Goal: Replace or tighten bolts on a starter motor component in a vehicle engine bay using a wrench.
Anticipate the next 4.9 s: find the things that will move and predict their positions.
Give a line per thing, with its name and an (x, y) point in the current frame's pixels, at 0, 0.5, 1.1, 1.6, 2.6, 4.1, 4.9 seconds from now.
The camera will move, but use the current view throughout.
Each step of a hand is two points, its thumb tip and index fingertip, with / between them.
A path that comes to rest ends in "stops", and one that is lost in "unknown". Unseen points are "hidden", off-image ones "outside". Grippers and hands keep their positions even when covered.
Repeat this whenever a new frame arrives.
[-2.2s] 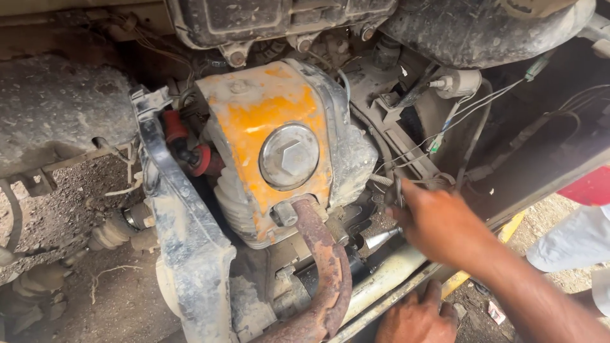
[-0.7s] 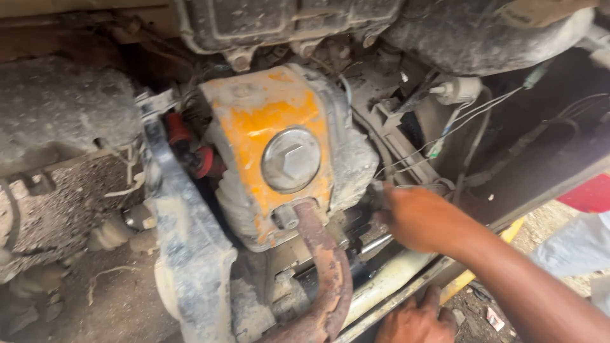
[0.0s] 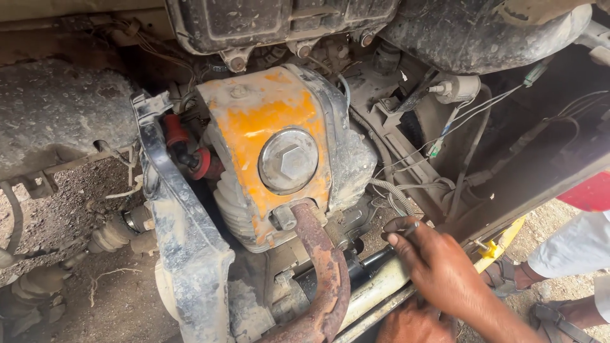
L-shaped metal socket wrench: (393, 246) (373, 252) (389, 245) (376, 252) (384, 243) (381, 249) (386, 245)
right hand: (388, 238)/(395, 232) (374, 231)/(383, 220) (383, 236)/(388, 225) (371, 223)/(374, 210) (386, 233)/(393, 214) (366, 225)/(375, 220) (384, 241)/(388, 229)

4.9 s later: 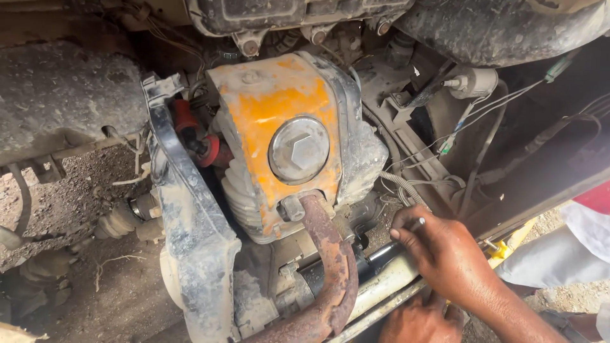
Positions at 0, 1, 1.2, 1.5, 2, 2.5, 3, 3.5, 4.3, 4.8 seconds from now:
left hand: (446, 329)/(445, 312) (446, 328)/(448, 302) (443, 327)/(446, 304) (437, 320)/(440, 302) (441, 323)/(442, 307) (445, 318)/(438, 298) (444, 328)/(447, 302) (443, 324)/(441, 311) (451, 327)/(447, 312) (446, 329)/(443, 314)
right hand: (393, 239)/(397, 227) (397, 234)/(402, 225) (397, 228)/(399, 214) (370, 218)/(373, 203) (396, 236)/(402, 229) (385, 217)/(388, 202) (397, 241)/(398, 230) (374, 220)/(379, 206) (394, 230)/(395, 199) (397, 232)/(402, 221)

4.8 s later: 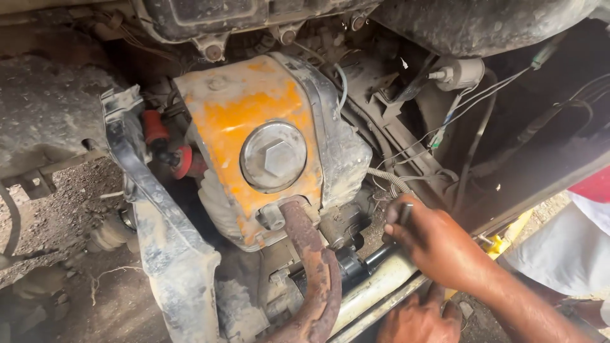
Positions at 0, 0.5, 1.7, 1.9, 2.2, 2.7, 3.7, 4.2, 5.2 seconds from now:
L-shaped metal socket wrench: (389, 244) (381, 241) (384, 243) (384, 244) (374, 239) (384, 242) (388, 232) (382, 248) (376, 246)
left hand: (446, 326)/(444, 311) (445, 328)/(442, 309) (447, 328)/(447, 304) (447, 328)/(446, 307) (448, 321)/(443, 307) (442, 324)/(443, 303) (454, 322)/(444, 302) (447, 328)/(447, 312) (448, 319)/(436, 295)
right hand: (388, 230)/(394, 218) (379, 231)/(383, 213) (388, 240)/(390, 229) (385, 234)/(386, 217) (367, 217)/(368, 185) (382, 235)/(387, 225) (372, 221)/(378, 196) (383, 238)/(385, 219) (375, 224)/(377, 206)

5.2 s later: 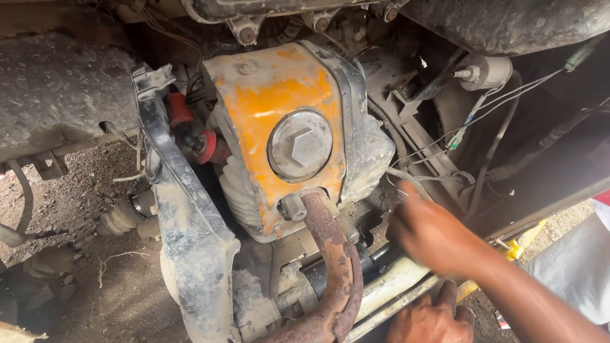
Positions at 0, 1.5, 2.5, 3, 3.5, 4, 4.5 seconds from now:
L-shaped metal socket wrench: (391, 243) (392, 245) (400, 234) (401, 239) (403, 236) (400, 239) (393, 235)
left hand: (458, 320)/(446, 296) (453, 328)/(449, 312) (454, 330)/(450, 317) (451, 325)/(441, 319) (453, 324)/(447, 316) (455, 323)/(446, 316) (458, 316)/(443, 296)
right hand: (391, 221)/(393, 203) (394, 226)/(391, 217) (382, 227)/(407, 215) (408, 247)/(409, 237) (406, 249)/(406, 232) (404, 252)/(402, 235) (396, 238)/(393, 225)

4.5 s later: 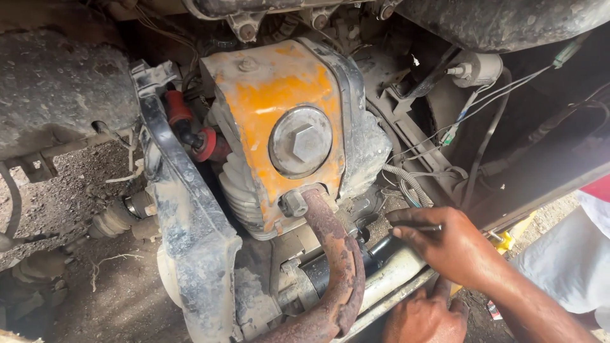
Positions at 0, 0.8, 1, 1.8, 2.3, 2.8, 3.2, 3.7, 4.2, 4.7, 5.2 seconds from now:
L-shaped metal socket wrench: (393, 232) (389, 231) (405, 228) (396, 229) (399, 233) (399, 233) (405, 223) (401, 238) (402, 234) stops
left hand: (456, 311)/(441, 291) (451, 310)/(442, 293) (452, 310)/(439, 283) (455, 312)/(448, 295) (456, 307)/(441, 284) (457, 311)/(447, 288) (452, 316)/(442, 296) (462, 311)/(444, 282) (465, 308)/(446, 278) (454, 316)/(447, 299) (459, 320)/(454, 290)
right hand: (395, 234)/(392, 221) (378, 207)/(375, 221) (385, 205)/(381, 211) (404, 196)/(402, 181) (395, 225)/(395, 203) (385, 201)/(376, 206) (383, 199)/(383, 198) (404, 220)/(407, 211) (391, 213)/(388, 224) (407, 205)/(393, 194) (414, 203)/(402, 193)

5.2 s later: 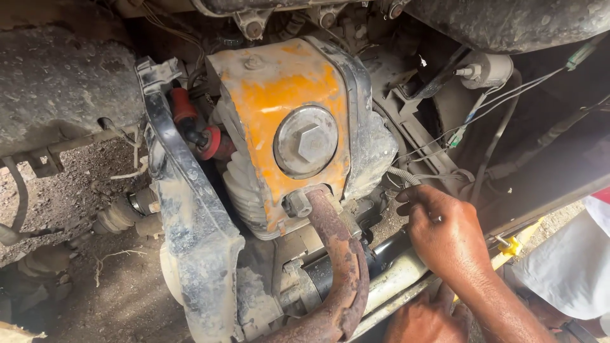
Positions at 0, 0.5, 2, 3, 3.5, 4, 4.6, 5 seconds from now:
L-shaped metal socket wrench: (402, 234) (394, 235) (396, 229) (393, 233) (408, 220) (403, 230) (402, 231) (392, 229)
left hand: (462, 326)/(457, 296) (457, 328)/(452, 305) (456, 314)/(446, 300) (453, 319)/(445, 309) (453, 309)/(437, 282) (456, 315)/(443, 305) (457, 319)/(449, 314) (456, 307)/(442, 286)
right hand: (417, 206)/(405, 196) (410, 231)/(392, 214) (384, 206)/(379, 220) (408, 227)/(388, 221) (404, 197)/(390, 197) (420, 215)/(408, 207) (422, 236)/(401, 229) (382, 204)/(383, 221)

